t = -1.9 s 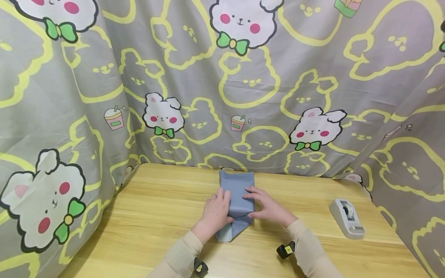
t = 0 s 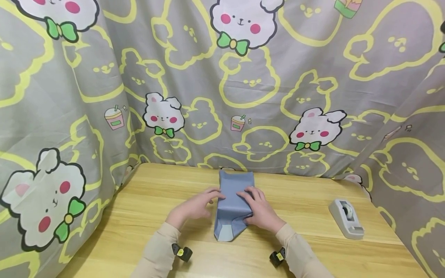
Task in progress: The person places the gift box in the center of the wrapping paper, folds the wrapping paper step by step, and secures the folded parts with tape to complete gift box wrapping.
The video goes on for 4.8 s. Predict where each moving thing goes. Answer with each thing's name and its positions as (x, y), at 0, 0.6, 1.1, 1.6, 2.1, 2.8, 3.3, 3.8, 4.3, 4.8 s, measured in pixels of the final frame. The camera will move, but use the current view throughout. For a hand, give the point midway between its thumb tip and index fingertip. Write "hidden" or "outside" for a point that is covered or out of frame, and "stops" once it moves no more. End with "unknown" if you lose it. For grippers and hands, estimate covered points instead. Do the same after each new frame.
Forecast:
left hand: (218, 208) (229, 208) (230, 207) (231, 207) (230, 210) (228, 225) (226, 220) (230, 225) stops

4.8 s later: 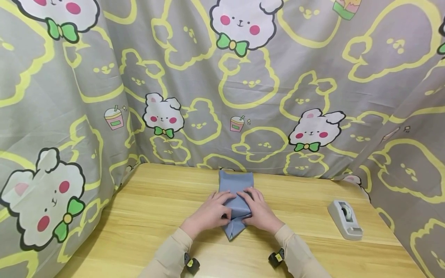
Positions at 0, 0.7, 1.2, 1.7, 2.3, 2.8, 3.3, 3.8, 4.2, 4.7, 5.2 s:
left hand: (228, 223) (235, 209) (234, 209) (229, 207) stops
right hand: (239, 208) (238, 208) (235, 208) (235, 208) (235, 208) (236, 209) (237, 208) (237, 208) (237, 208) (238, 221) (234, 240)

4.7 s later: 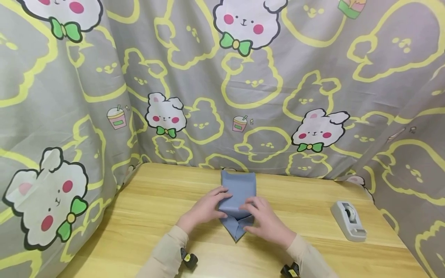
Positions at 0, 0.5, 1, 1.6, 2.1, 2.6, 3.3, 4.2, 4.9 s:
right hand: (241, 222) (237, 240) (233, 244) (235, 228) (238, 220) (237, 216) (243, 210) (241, 207) (239, 205)

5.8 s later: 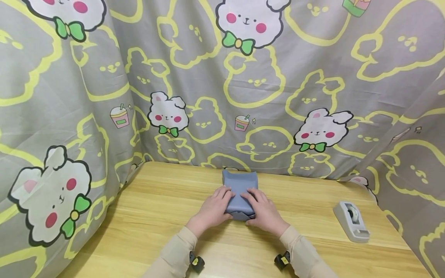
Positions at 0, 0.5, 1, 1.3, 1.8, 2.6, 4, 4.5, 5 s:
right hand: (243, 209) (242, 206) (242, 205) (251, 204) (309, 199) (365, 226) unknown

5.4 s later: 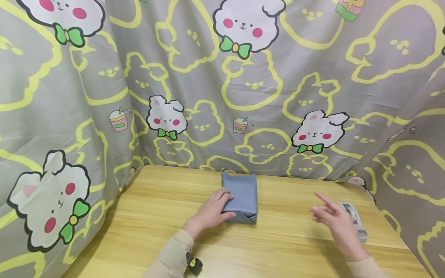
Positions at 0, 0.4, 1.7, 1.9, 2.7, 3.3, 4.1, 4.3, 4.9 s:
piece of clear tape: (315, 205) (246, 208) (239, 208) (239, 208) (238, 210) (238, 210) (238, 209) hidden hidden
left hand: (235, 206) (235, 206) (235, 206) (235, 207) (235, 206) (233, 202) (226, 199) (225, 197) (226, 195)
right hand: (315, 202) (250, 207) (241, 207) (241, 207) (241, 208) (253, 206) stops

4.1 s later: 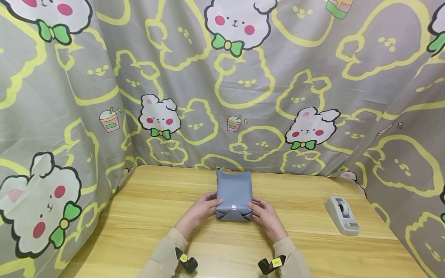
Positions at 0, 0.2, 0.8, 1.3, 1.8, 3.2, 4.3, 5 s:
left hand: (221, 198) (220, 196) (221, 193) (227, 183) (224, 183) (224, 184) stops
right hand: (250, 202) (251, 203) (252, 203) (248, 186) (250, 185) (255, 184) (256, 189) (258, 180)

